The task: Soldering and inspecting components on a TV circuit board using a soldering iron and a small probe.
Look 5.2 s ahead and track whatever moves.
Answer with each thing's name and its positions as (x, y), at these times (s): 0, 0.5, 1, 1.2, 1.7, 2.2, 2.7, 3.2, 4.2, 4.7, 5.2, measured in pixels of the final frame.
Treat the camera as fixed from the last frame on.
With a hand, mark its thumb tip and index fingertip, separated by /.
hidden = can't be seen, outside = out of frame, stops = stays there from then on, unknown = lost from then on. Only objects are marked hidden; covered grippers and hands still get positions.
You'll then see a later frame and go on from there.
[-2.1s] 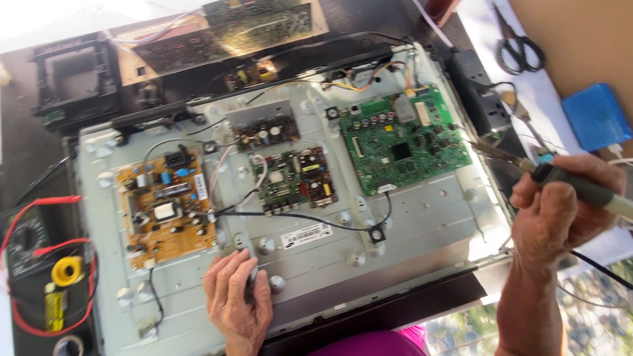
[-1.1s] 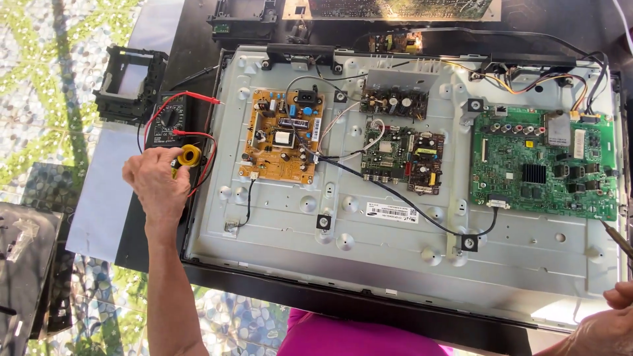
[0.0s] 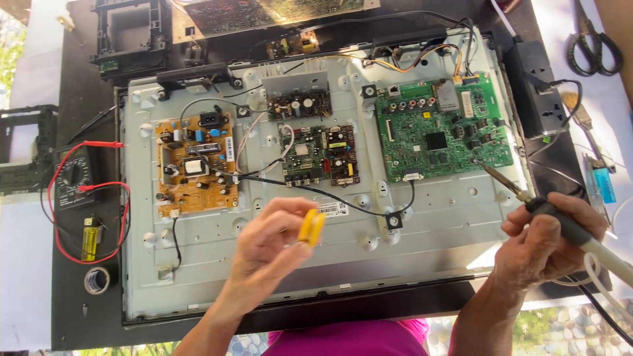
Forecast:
soldering iron with grey and white handle: (578, 236) (545, 184) (518, 178) (511, 178) (536, 174) (562, 168) (551, 205) (536, 184) (514, 179) (508, 174) (508, 175)
yellow solder wire spool: (312, 228) (412, 163) (426, 171) (429, 172) (428, 157) (427, 145) (402, 128) (445, 127) (444, 116) (446, 116) (451, 119)
left hand: (306, 245)/(312, 236) (403, 165)/(408, 164) (416, 171)/(424, 168) (421, 173)/(430, 169) (424, 158)/(433, 160) (425, 150)/(432, 151) (401, 135)/(405, 129) (439, 127)/(447, 122) (444, 112)/(446, 117) (424, 116)/(462, 102) (431, 115)/(465, 103)
right hand: (550, 219)/(558, 200) (506, 162)/(518, 146) (459, 155)/(489, 133) (452, 155)/(480, 136) (471, 142)/(505, 129) (499, 137)/(536, 127) (503, 173)/(520, 158) (496, 153)/(511, 152) (479, 151)/(504, 149) (472, 152)/(493, 146) (472, 152)/(493, 146)

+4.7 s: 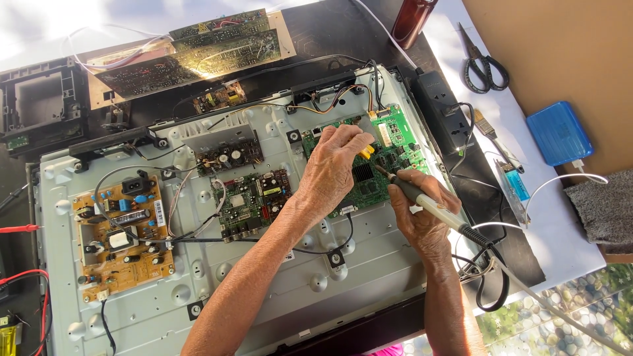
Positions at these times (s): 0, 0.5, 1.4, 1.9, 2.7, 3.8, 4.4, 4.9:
soldering iron with grey and white handle: (420, 199) (420, 199) (430, 190) (378, 119) (378, 127) stops
yellow solder wire spool: (364, 150) (368, 152) (345, 140) (308, 152) (316, 157) (320, 160) stops
left hand: (344, 153)/(373, 137) (350, 152)/(376, 138) (323, 142)/(349, 129) (302, 159)/(309, 145) (311, 163)/(315, 149) stops
right hand: (388, 182)/(403, 175) (387, 182)/(403, 175) (388, 169)/(398, 159) (342, 119)/(350, 122) (351, 125)/(356, 131) (353, 125)/(359, 133) (353, 126)/(361, 131) (348, 131)/(363, 132)

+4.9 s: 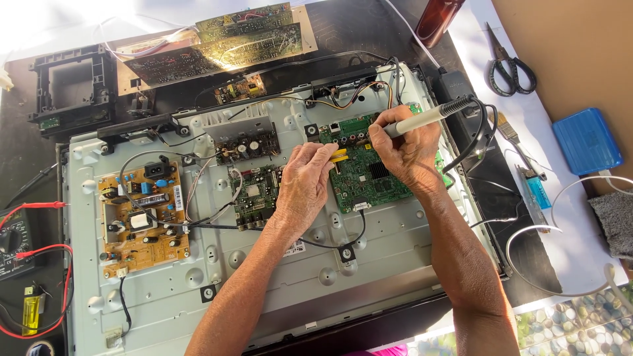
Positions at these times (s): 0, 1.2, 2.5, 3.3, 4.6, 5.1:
right hand: (368, 127)/(382, 129) (370, 123)/(377, 128) (369, 140)/(381, 137) (367, 136)/(378, 134) (366, 127)/(374, 131) (365, 127)/(376, 131)

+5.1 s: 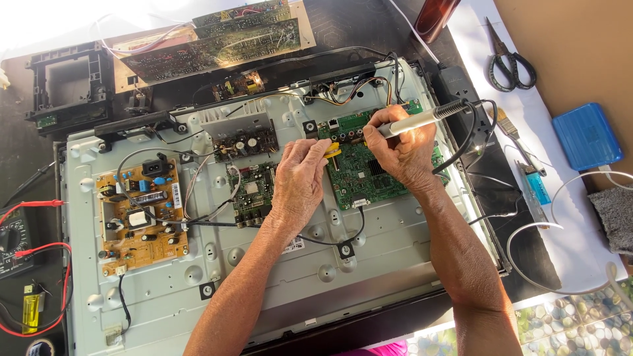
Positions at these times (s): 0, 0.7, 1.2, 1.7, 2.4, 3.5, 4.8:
soldering iron with grey and white handle: (395, 128) (396, 127) (395, 127) (396, 127) (395, 126) (415, 113) (397, 110)
yellow solder wire spool: (331, 149) (332, 150) (331, 150) (332, 150) (330, 149) (341, 162) (350, 190)
left hand: (323, 156)/(329, 140) (324, 157)/(329, 140) (324, 157)/(329, 140) (324, 157)/(329, 141) (322, 156)/(328, 140) (330, 166)/(342, 149) (341, 196)/(351, 177)
right hand: (363, 122)/(374, 126) (363, 122)/(373, 127) (363, 121)/(373, 126) (365, 122)/(374, 126) (365, 121)/(374, 124) (392, 105)/(385, 116) (373, 120)/(370, 131)

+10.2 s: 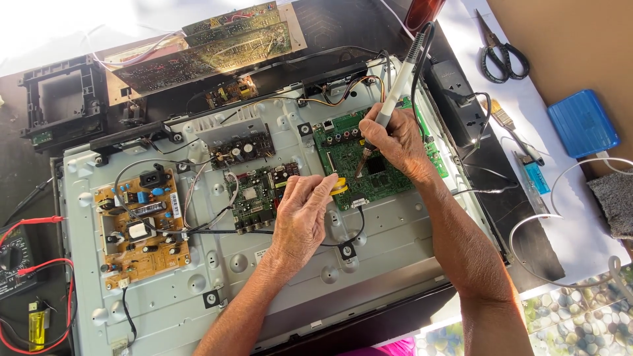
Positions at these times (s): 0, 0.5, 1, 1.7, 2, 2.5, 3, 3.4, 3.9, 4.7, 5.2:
right hand: (360, 119)/(358, 122) (354, 128)/(361, 132) (351, 136)/(358, 131) (356, 125)/(354, 127) (359, 120)/(355, 127) (359, 121)/(354, 127) (360, 119)/(356, 126) (359, 119)/(355, 129) (356, 121)/(355, 129) (362, 120)/(361, 130) (362, 120)/(359, 122)

